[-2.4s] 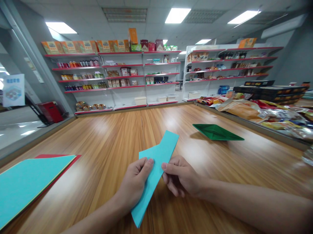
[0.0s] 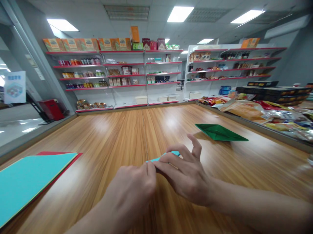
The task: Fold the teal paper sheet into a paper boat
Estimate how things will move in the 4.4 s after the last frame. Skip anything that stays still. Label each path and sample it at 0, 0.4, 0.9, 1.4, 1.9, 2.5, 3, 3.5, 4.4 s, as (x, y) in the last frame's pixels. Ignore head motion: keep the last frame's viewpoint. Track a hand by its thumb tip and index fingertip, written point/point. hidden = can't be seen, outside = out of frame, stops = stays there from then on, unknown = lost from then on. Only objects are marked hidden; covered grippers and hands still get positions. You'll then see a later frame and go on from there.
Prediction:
folded teal paper: (156, 160) (154, 157) (141, 147) (168, 138) (150, 136) (147, 132) (149, 131) (161, 132) (162, 132)
left hand: (142, 176)/(149, 180) (142, 168)/(147, 170) (134, 159)/(141, 151) (156, 159)/(144, 140) (155, 141)/(156, 154) (136, 134)/(136, 150) (127, 132)/(130, 148) (139, 137)/(144, 154) (149, 145)/(151, 160)
right hand: (164, 167)/(155, 166) (167, 150)/(169, 155) (168, 149)/(176, 160) (176, 141)/(173, 153) (156, 140)/(158, 154) (152, 134)/(154, 149) (155, 132)/(159, 144) (151, 138)/(154, 153) (150, 140)/(158, 155)

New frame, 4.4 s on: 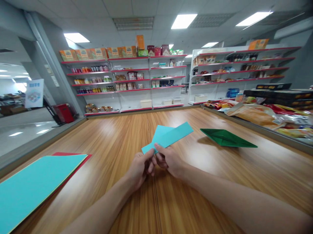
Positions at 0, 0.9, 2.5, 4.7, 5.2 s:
folded teal paper: (165, 136) (148, 137) (154, 139) (151, 178) (143, 148)
left hand: (153, 149)/(155, 163) (148, 147)/(150, 160) (158, 154)/(156, 177) unknown
right hand: (154, 144)/(162, 159) (162, 140)/(164, 145) (154, 161)/(162, 160) (135, 183)/(144, 186) (147, 163)/(157, 176)

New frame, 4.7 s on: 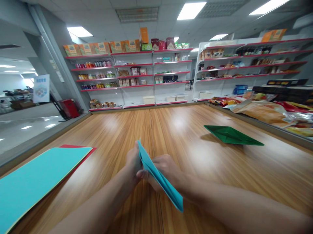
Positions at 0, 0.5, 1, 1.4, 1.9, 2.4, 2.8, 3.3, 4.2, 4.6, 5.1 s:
folded teal paper: (154, 171) (147, 142) (143, 158) (144, 163) (150, 147) (151, 150) (152, 151) (151, 150) (150, 151) (153, 157) (152, 160)
right hand: (139, 175)/(147, 178) (151, 156)/(161, 169) (149, 155)/(154, 168) (150, 155)/(155, 169) (156, 145)/(155, 135) (153, 147)/(147, 155) (152, 147)/(148, 153) (154, 145)/(152, 156) (161, 146)/(160, 153) (162, 153)/(151, 133) (162, 153)/(150, 141)

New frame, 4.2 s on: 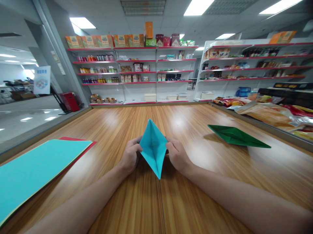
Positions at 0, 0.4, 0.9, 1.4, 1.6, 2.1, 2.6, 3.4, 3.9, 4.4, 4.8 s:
folded teal paper: (154, 148) (157, 153) (157, 156) (156, 159) (157, 160) (162, 158) (164, 146) (163, 148) (164, 149) (155, 142) (158, 147)
left hand: (143, 150)/(150, 142) (144, 157)/(153, 142) (147, 153)/(153, 146) (150, 140)/(148, 146) (151, 141)/(148, 148) (147, 134)/(157, 133) (154, 137)/(160, 131) (150, 141)/(160, 133) (152, 142)/(160, 132) (147, 134)/(154, 135) (157, 150)/(157, 132)
right hand: (166, 143)/(165, 150) (167, 150)/(156, 128) (167, 150)/(155, 137) (166, 150)/(154, 147) (165, 152)/(157, 151) (161, 130)/(166, 137) (165, 132)/(164, 134) (163, 138)/(161, 133) (166, 133)/(164, 129) (160, 150)/(157, 145) (161, 140)/(164, 145)

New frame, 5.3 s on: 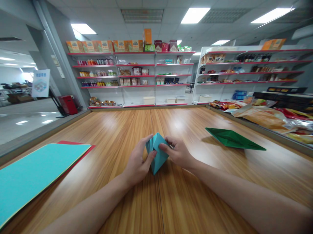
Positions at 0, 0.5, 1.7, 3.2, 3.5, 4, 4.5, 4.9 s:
folded teal paper: (157, 153) (160, 160) (164, 167) (149, 140) (149, 143) (156, 151) (156, 151) (153, 149)
left hand: (155, 151)/(154, 136) (155, 152)/(162, 156) (157, 158)/(167, 147) (155, 150)/(154, 139) (155, 148)/(155, 140) (153, 140)/(155, 144) (157, 148)/(157, 148) (153, 143)/(152, 147)
right hand: (159, 144)/(163, 150) (156, 144)/(162, 152) (159, 151)/(163, 153) (159, 143)/(162, 147) (158, 140)/(160, 136) (160, 143)/(157, 143) (159, 143)/(159, 149) (156, 146)/(155, 151)

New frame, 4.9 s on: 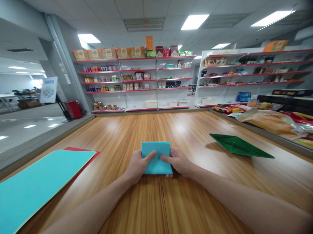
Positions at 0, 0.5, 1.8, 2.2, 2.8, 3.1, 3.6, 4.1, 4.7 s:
folded teal paper: (156, 158) (149, 152) (140, 161) (146, 161) (150, 164) (149, 165) (148, 156) (149, 151) (150, 162)
left hand: (157, 152)/(156, 156) (146, 142)/(140, 155) (140, 152)/(136, 154) (141, 150)/(133, 166) (147, 151)/(146, 155) (148, 153)/(147, 154) (134, 142)/(145, 145) (137, 141)/(144, 146) (142, 146)/(140, 159)
right hand: (159, 156)/(158, 160) (155, 157)/(163, 171) unknown

